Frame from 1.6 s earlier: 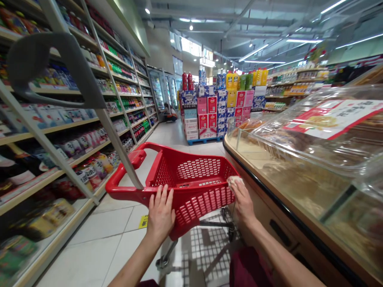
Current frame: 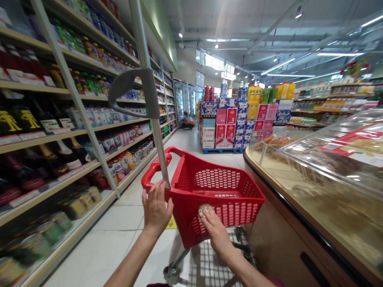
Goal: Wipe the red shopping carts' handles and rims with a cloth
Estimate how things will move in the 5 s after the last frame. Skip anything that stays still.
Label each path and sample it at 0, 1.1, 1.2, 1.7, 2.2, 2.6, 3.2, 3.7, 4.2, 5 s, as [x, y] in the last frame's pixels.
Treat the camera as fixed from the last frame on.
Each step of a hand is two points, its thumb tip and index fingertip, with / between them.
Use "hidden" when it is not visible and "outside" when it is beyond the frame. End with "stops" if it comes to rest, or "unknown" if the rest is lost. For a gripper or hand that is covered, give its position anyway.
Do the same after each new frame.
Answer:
small red shopping cart: [206, 195] [204, 196] [204, 196] [199, 194] [200, 196] [200, 196] [203, 195] stops
crumpled white cloth: [205, 212] [166, 177] [154, 177] [146, 132] [160, 161] [165, 180] [183, 185] [183, 194] [194, 189] [205, 189]
left hand: [168, 197]/[166, 181] [157, 205]/[164, 185] [157, 205]/[164, 185] [160, 206]/[167, 186] [165, 208]/[172, 187] [165, 209]/[172, 186] [166, 210]/[172, 187] [167, 208]/[173, 187] [184, 205]/[190, 187] [196, 202]/[198, 188]
right hand: [206, 219]/[198, 210] [160, 192]/[152, 188] [158, 185]/[151, 182] [150, 151]/[138, 145] [166, 172]/[151, 168] [174, 186]/[162, 183] [189, 200]/[180, 193] [189, 211]/[182, 201] [201, 196]/[194, 185] [207, 200]/[201, 189]

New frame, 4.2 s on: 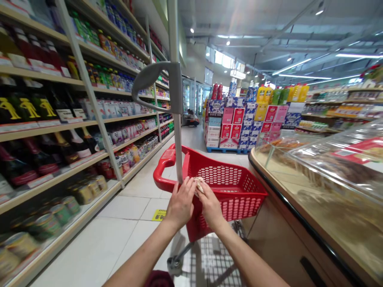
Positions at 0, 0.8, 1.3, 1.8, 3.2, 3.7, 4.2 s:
crumpled white cloth: [199, 185] [209, 187] [223, 191] [254, 195] [237, 192] [238, 193] [218, 193]
left hand: [188, 200]/[195, 183] [200, 198]/[202, 185] [203, 205]/[207, 191] [203, 209]/[206, 193] [205, 209]/[208, 192] stops
right hand: [205, 192]/[199, 181] [210, 197]/[205, 186] [228, 201]/[220, 190] [250, 201]/[243, 191] [239, 201]/[231, 190] [237, 201]/[230, 189] [224, 203]/[217, 191]

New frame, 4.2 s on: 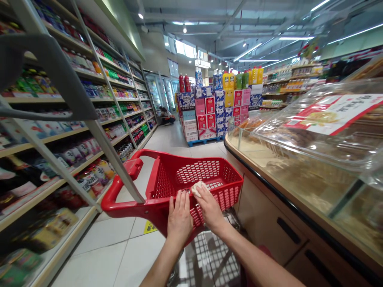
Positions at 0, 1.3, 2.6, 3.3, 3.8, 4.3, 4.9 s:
crumpled white cloth: [198, 190] [202, 187] [184, 191] [204, 186] [206, 185] [192, 189] [210, 185]
left hand: [190, 212]/[189, 193] [175, 208]/[176, 193] [176, 210]/[175, 193] [177, 210]/[176, 193] [176, 210]/[176, 193] [177, 210]/[177, 193] [180, 212]/[180, 193]
right hand: [206, 198]/[197, 188] [203, 199]/[192, 187] [192, 203]/[182, 192] [206, 195]/[195, 185] [207, 193]/[197, 185] [200, 199]/[189, 190] [211, 195]/[200, 185]

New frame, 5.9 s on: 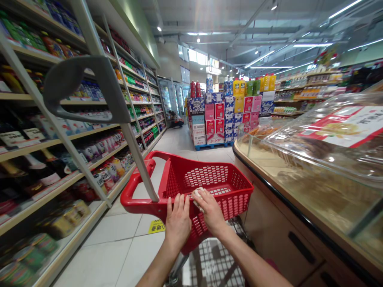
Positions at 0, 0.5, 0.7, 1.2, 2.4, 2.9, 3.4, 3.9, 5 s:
crumpled white cloth: [197, 195] [204, 193] [216, 190] [204, 193] [210, 193] [200, 194] [210, 192] [180, 191] [174, 145]
left hand: [187, 214]/[189, 196] [188, 214]/[188, 196] [188, 214]/[188, 196] [188, 214]/[188, 196] [189, 215]/[189, 196] [188, 215]/[189, 197] [151, 198]/[145, 185] [161, 197]/[159, 193] [179, 200]/[182, 193]
right hand: [205, 206]/[194, 195] [212, 203]/[201, 192] [219, 198]/[211, 186] [212, 205]/[201, 191] [215, 202]/[206, 189] [207, 208]/[196, 193] [217, 203]/[206, 189] [187, 204]/[175, 189] [179, 169]/[166, 162]

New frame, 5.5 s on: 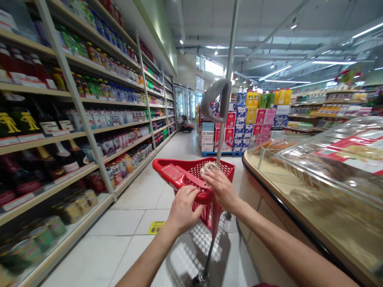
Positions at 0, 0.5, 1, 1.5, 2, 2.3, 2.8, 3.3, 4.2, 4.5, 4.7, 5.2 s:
crumpled white cloth: [209, 170] [210, 183] [219, 187] [206, 181] [210, 183] [192, 176] [188, 178] [185, 179] [188, 176] [205, 180] [199, 178] [209, 180]
left hand: [201, 204]/[203, 192] [199, 188]/[198, 178] [223, 192]/[222, 182] [206, 187]/[206, 181] [204, 189]/[208, 183] [195, 184]/[197, 178] [187, 187]/[191, 179] [182, 185]/[185, 179] [196, 184]/[198, 175] [204, 187]/[209, 180] [201, 185]/[205, 177] [205, 188]/[211, 181]
right hand: [211, 183]/[201, 175] [214, 198]/[203, 185] [226, 188]/[223, 170] [217, 183]/[215, 175] [218, 185]/[217, 174] [223, 184]/[223, 172] [215, 187]/[211, 182] [223, 187]/[217, 182] [225, 189]/[219, 183] [222, 190]/[216, 183] [222, 190]/[217, 181] [223, 192]/[221, 178]

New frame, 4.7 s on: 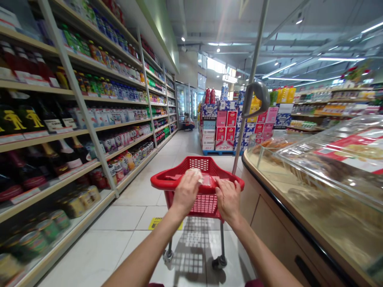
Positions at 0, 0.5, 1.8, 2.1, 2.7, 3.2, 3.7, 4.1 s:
small red shopping cart: [197, 188] [197, 189] [200, 188] [200, 188] [199, 191] [204, 211] [208, 243] [211, 247]
crumpled white cloth: [196, 175] [205, 178] [193, 174] [188, 177] [206, 179] [190, 190] [172, 210] [183, 211]
left hand: [198, 182]/[202, 175] [202, 185]/[208, 179] [198, 180]/[202, 173] [196, 180]/[200, 173] [204, 185]/[208, 179] [191, 192]/[194, 184] [182, 206]/[189, 198] [195, 208]/[201, 199]
right hand: [218, 187]/[214, 179] [219, 190]/[218, 176] [225, 190]/[223, 177] [225, 190]/[223, 177] [226, 189]/[223, 176] [236, 203]/[232, 187] [245, 228]/[239, 204] [253, 229]/[247, 203]

